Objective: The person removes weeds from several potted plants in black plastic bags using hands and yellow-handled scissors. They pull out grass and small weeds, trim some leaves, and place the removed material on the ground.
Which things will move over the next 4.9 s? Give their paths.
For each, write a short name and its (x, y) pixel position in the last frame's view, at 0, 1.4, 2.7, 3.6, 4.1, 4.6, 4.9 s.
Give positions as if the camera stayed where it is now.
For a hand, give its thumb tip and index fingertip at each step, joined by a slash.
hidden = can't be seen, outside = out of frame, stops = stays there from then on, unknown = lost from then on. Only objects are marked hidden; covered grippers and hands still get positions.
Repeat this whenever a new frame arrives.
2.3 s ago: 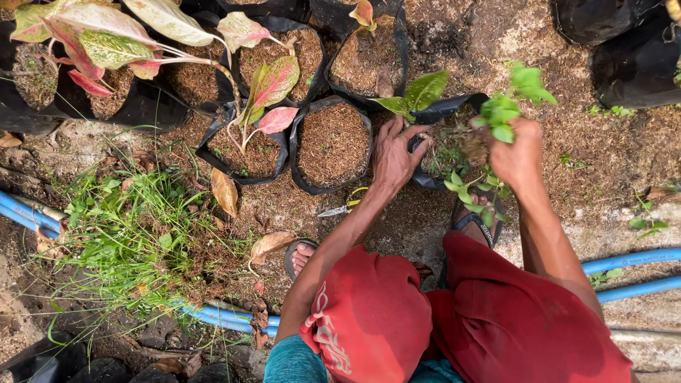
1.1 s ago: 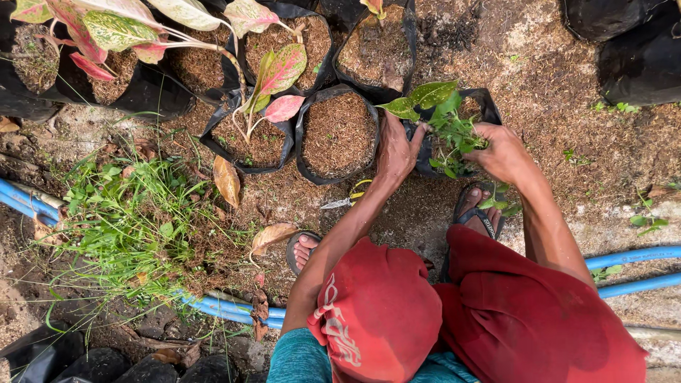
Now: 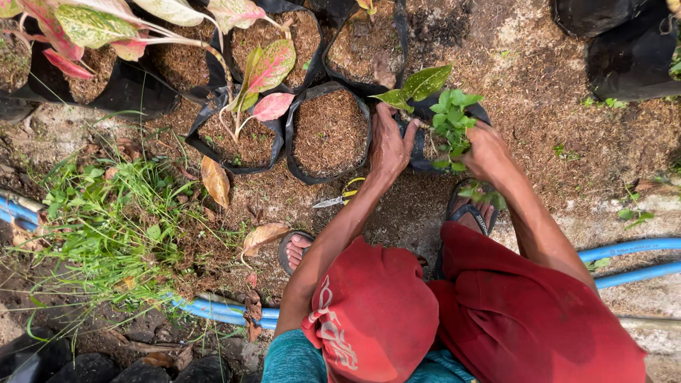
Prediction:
bunch of leafy green weeds: (453, 130) (521, 112) (519, 99) (474, 107) (426, 109) (470, 120) (411, 127)
left hand: (417, 119)/(397, 103) (414, 113)/(403, 98) (422, 164)/(392, 150) (412, 167)/(402, 181) (388, 132)/(387, 109) (372, 191)/(373, 182) (258, 233)/(261, 219)
right hand: (472, 153)/(471, 144) (483, 131)/(481, 124) (496, 106)/(491, 100) (490, 117)/(472, 109) (400, 119)/(403, 116) (466, 113)/(461, 115) (393, 154)/(378, 151)

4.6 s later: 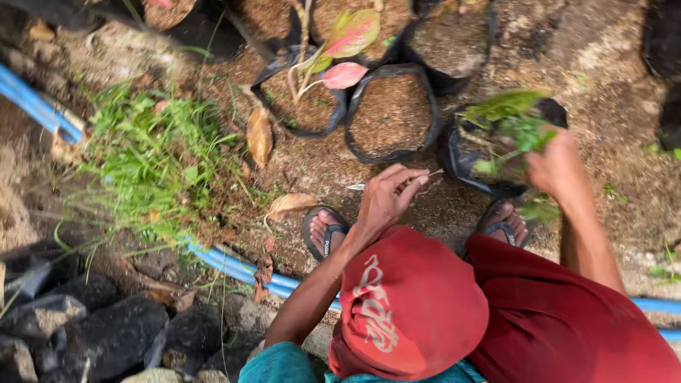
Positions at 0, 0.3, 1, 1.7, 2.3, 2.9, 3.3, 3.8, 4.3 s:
black bag with small green-leaved plant: (495, 147) (495, 147) (495, 147) (543, 107) outside stops
bunch of leafy green weeds: (526, 138) (474, 129) (201, 167) (201, 167) hidden hidden hidden hidden hidden
yellow-handled scissors: (384, 191) (384, 191) (384, 191) (384, 191) (384, 191) (376, 189) (352, 160) (374, 153) (361, 159)
left hand: (420, 183)/(422, 175) (299, 198)/(303, 186) (262, 205)/(234, 206) (355, 176)/(334, 158) (415, 218)/(413, 177) (413, 187)/(400, 180) (394, 156)/(375, 147) (402, 147)/(386, 142) (381, 152)/(367, 147)
right hand: (528, 129)/(521, 130) (454, 151)/(438, 144) (460, 116)/(479, 109) (572, 156)/(562, 148) (570, 70)/(549, 78) (489, 172)/(507, 155) (414, 207)/(399, 178) (460, 178)/(461, 163) (442, 163)/(436, 165)

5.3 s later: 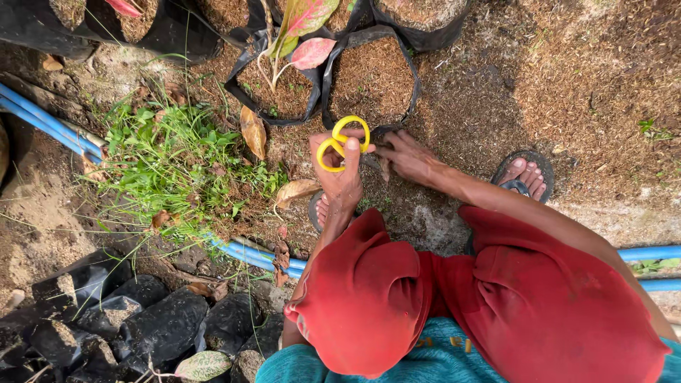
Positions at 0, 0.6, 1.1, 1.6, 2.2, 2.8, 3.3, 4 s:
yellow-handled scissors: (344, 145) (340, 140) (303, 133) (446, 78) (672, 103) (672, 103) (608, 103) outside
black bag with large pink and green plant: outside outside outside outside outside outside (592, 27) (542, 42)
bunch of weeds with long narrow leaves: hidden hidden hidden hidden outside outside (658, 14) (599, 49)
curled brown dead leaf: hidden hidden (445, 178) hidden hidden hidden hidden (297, 183)
left hand: (352, 140)/(342, 135) (345, 136)/(336, 133) (314, 133)/(301, 126) (432, 98)/(433, 58) (563, 76)/(565, 17) (550, 94)/(553, 75) (531, 76)/(526, 64) (524, 83)/(508, 79)
right hand: (398, 161)/(383, 152) (411, 149)/(406, 121) (415, 173)/(406, 170) (463, 115)/(444, 109) outside outside (549, 127)/(579, 103) (664, 121)/outside

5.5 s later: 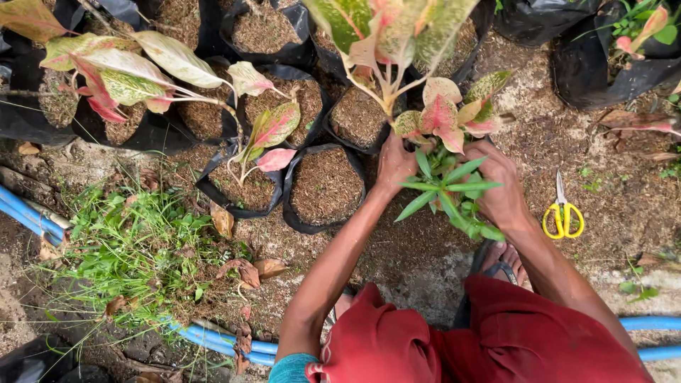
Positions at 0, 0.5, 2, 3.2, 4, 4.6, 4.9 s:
black bag with large pink and green plant: (438, 154) (447, 145) (451, 148) (454, 150) stops
bunch of weeds with long narrow leaves: (455, 197) (459, 186) (475, 176) (467, 185) (481, 188) (495, 192) (490, 182)
left hand: (430, 142)/(415, 119) (428, 144)/(411, 129) (431, 143)/(435, 128) (430, 144)/(432, 124) (419, 162)/(416, 154) (425, 177)/(398, 130) (448, 168)/(414, 129)
right hand: (459, 168)/(462, 160) (468, 141)/(460, 131) (478, 145)/(471, 144) (453, 150)/(449, 125) (436, 155)/(426, 136) (489, 172)/(485, 163) (483, 197)/(476, 172)

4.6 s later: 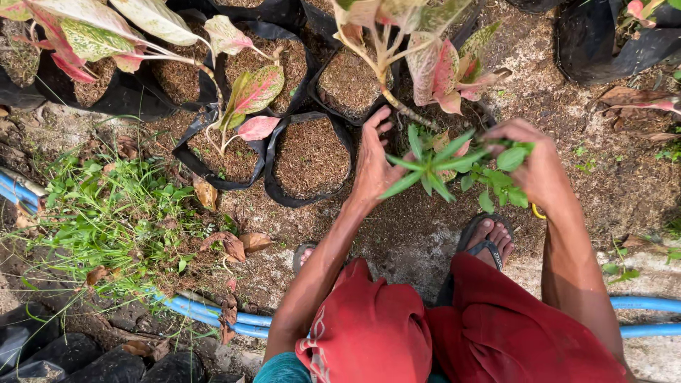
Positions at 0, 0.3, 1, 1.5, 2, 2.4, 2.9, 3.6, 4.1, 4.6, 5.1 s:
black bag with large pink and green plant: (442, 138) (446, 135) (451, 138) (450, 136) (462, 134) (454, 135) (455, 150) (469, 157) (496, 142) (475, 142) (467, 134)
bunch of weeds with long narrow leaves: (490, 176) (485, 164) (532, 136) (481, 103) (549, 90) (485, 89) (524, 97) (597, 125) outside (548, 99) (495, 124)
left hand: (417, 159)/(390, 109) (442, 150)/(407, 107) (446, 156)/(410, 99) (456, 149)/(407, 103) (452, 144)/(410, 101) (448, 146)/(412, 101) (447, 150)/(425, 116) (450, 162)/(437, 137) (482, 153)/(460, 97) (441, 135)/(423, 120) (408, 131)/(400, 142)
right hand: (483, 155)/(480, 145) (476, 180)/(470, 154) (498, 152)/(489, 160) (465, 145)/(463, 131) (516, 127)/(509, 131) (491, 143)/(473, 126) (516, 102)/(512, 106) (587, 111)/(579, 120) outside (500, 136)/(503, 117) (468, 171)/(470, 160)

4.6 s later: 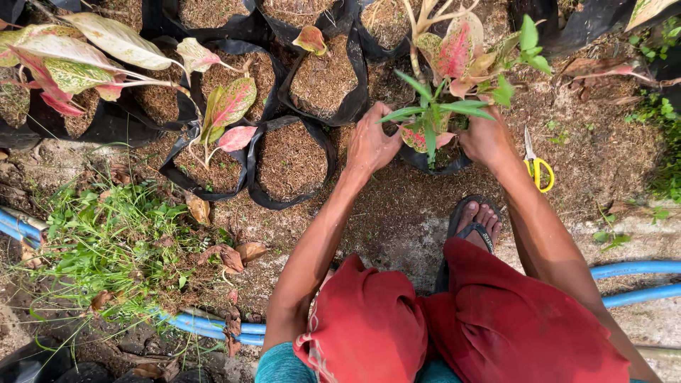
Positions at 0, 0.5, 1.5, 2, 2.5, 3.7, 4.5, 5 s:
black bag with large pink and green plant: (438, 133) (432, 127) (407, 118) (405, 118) (409, 119) (390, 118) (416, 115) (430, 112)
bunch of weeds with long narrow leaves: (500, 85) (457, 114) (421, 116) (404, 109) (400, 111) (422, 122) (452, 165) (485, 171)
left hand: (406, 130)/(388, 117) (377, 130)/(370, 141) (410, 104)/(356, 77) (401, 107)/(350, 75) (401, 111)/(356, 74) (385, 147)/(355, 148) (402, 145)/(371, 128) (408, 143)/(374, 125)
right hand: (463, 125)/(462, 106) (439, 162)/(439, 151) (417, 149)/(416, 139) (413, 148)/(410, 133) (402, 159)/(395, 146) (401, 153)/(400, 147) (429, 173)/(428, 165) (442, 179)/(446, 170)

